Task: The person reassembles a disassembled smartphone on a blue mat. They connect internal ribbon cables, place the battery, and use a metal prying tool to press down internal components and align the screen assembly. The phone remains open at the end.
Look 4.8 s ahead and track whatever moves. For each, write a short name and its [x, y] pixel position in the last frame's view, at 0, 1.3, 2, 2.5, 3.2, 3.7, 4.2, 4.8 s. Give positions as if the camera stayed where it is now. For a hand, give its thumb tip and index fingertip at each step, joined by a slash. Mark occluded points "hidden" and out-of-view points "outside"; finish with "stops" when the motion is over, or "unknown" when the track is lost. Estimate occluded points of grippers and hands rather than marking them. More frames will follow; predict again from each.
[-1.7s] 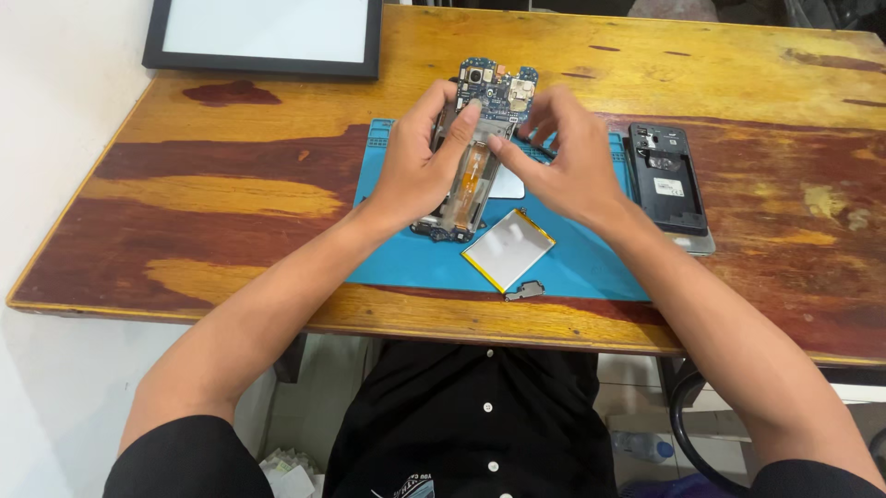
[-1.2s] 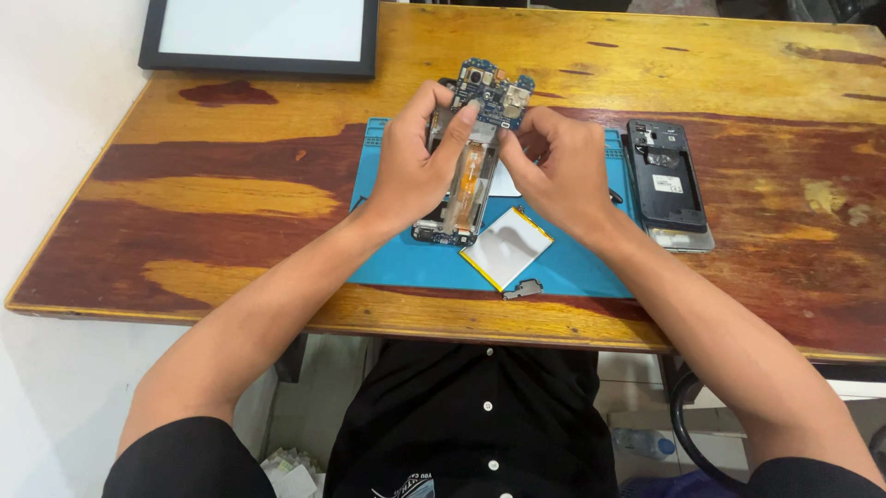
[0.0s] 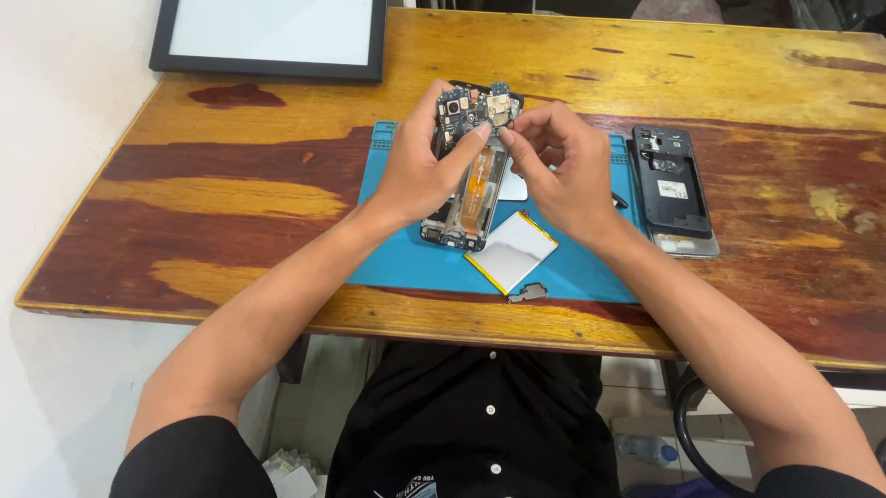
open smartphone chassis with orange ribbon cable: [469, 173] [470, 180] [464, 189] [461, 190] [462, 192] stops
blue phone motherboard: [475, 112] [471, 126] [466, 134] stops
left hand: [486, 129]/[473, 119] [494, 124]/[496, 107] [490, 131]/[488, 116] [490, 140]/[484, 127] [490, 129]/[488, 126] stops

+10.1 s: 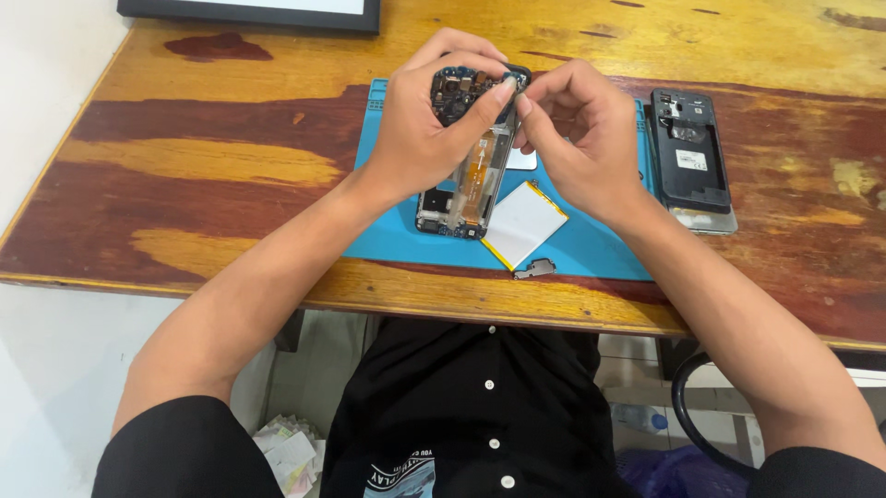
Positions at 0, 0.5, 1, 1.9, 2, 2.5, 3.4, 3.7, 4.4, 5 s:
open smartphone chassis with orange ribbon cable: [468, 156] [468, 169] [465, 170] [468, 169] [471, 172] [479, 176] [484, 178] stops
blue phone motherboard: [473, 97] [473, 101] [472, 100] [476, 102] [478, 103] [481, 107] [489, 107] [491, 109] [491, 110] [486, 119]
left hand: [504, 92]/[501, 79] [508, 98]/[501, 87] [505, 98]/[499, 86] [509, 102]/[505, 91] [511, 101]/[506, 93] [511, 98]/[507, 94] [514, 104]/[508, 106] [516, 102]/[511, 100] [517, 105]/[510, 111] [520, 112]/[494, 135]
right hand: [520, 103]/[528, 102] [530, 93]/[526, 99] [532, 93]/[524, 98] [533, 94]/[526, 101] [532, 100]/[527, 104] [534, 101]/[529, 102] [539, 106]/[537, 101] [549, 104]/[541, 103] [544, 118]/[538, 109] [537, 129]/[538, 120]

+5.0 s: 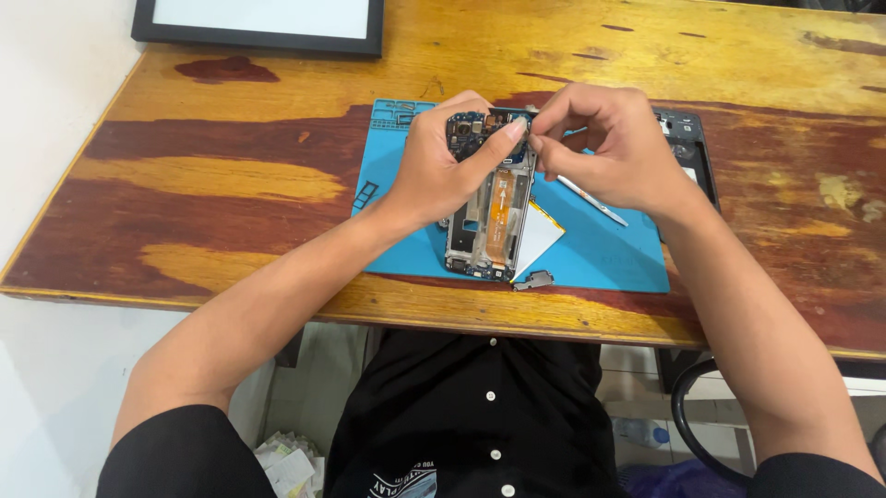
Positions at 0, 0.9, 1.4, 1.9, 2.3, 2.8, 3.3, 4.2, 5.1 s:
open smartphone chassis with orange ribbon cable: [489, 195] [494, 190] [497, 193] [507, 198] [503, 198] [498, 201] [495, 202] [490, 202] [478, 203]
blue phone motherboard: [489, 137] [490, 137] [496, 141] [506, 152] [502, 150] [500, 150] [502, 155] [499, 156] [489, 153]
left hand: [521, 131]/[496, 152] [518, 128]/[496, 151] [523, 136]/[509, 142] [525, 148]/[516, 152] [525, 146]/[517, 143] [524, 144]/[516, 144] [529, 149]/[520, 143] [526, 153]/[517, 147] [522, 157]/[503, 147]
right hand: [537, 147]/[538, 138] [538, 145]/[536, 147] [540, 155]/[536, 147] [548, 134]/[543, 138] [553, 153]/[545, 146] [551, 159]/[543, 153] [544, 163]/[540, 155] [541, 172]/[531, 160] [529, 175]/[524, 165]

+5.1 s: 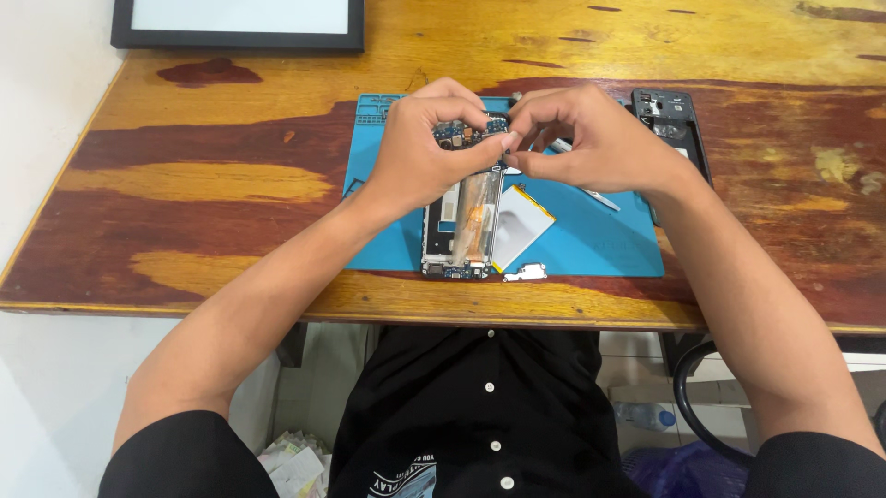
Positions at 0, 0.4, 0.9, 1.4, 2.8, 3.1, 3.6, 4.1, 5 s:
right hand: [514, 163]/[508, 153] [518, 160]/[503, 151] [516, 162]/[509, 157] [515, 158]/[509, 156] [515, 144]/[506, 155] [510, 147]/[507, 156] [515, 154]/[507, 155] [517, 156]/[508, 156] [512, 150]/[509, 155]

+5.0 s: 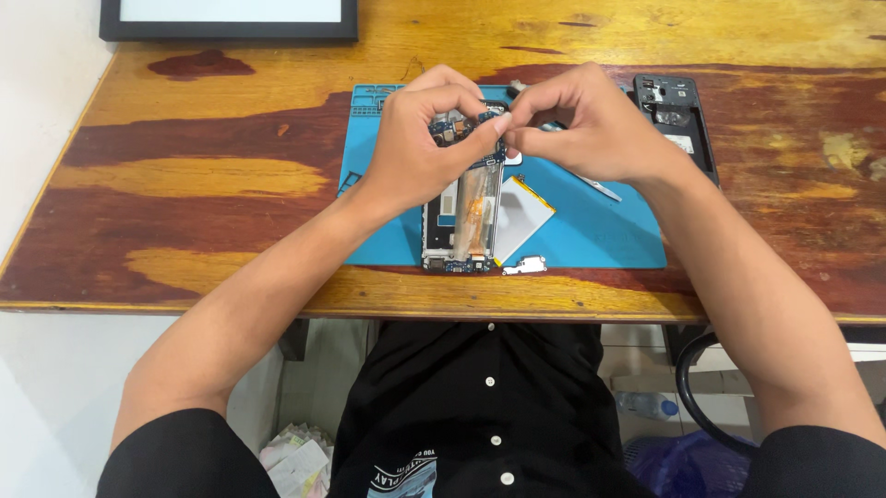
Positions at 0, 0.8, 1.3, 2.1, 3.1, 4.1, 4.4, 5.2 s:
open smartphone chassis with orange ribbon cable: [461, 187] [460, 187] [460, 184] [460, 177] [475, 167] [475, 150] [481, 151] [466, 133]
blue phone motherboard: [468, 136] [467, 135] [464, 133] [461, 124] [471, 105] [482, 84] [480, 88] [455, 67]
left hand: [500, 128]/[486, 126] [497, 126]/[481, 124] [497, 123]/[484, 123] [486, 105]/[482, 77] [484, 122]/[472, 50] [491, 139]/[478, 43] [490, 136]/[461, 34] [458, 71]/[452, 27]
right hand: [511, 140]/[507, 145] [508, 152]/[500, 145] [508, 146]/[498, 136] [489, 135]/[501, 137] [499, 146]/[497, 83] [501, 122]/[507, 62] [502, 118]/[508, 71] [552, 119]/[554, 111]

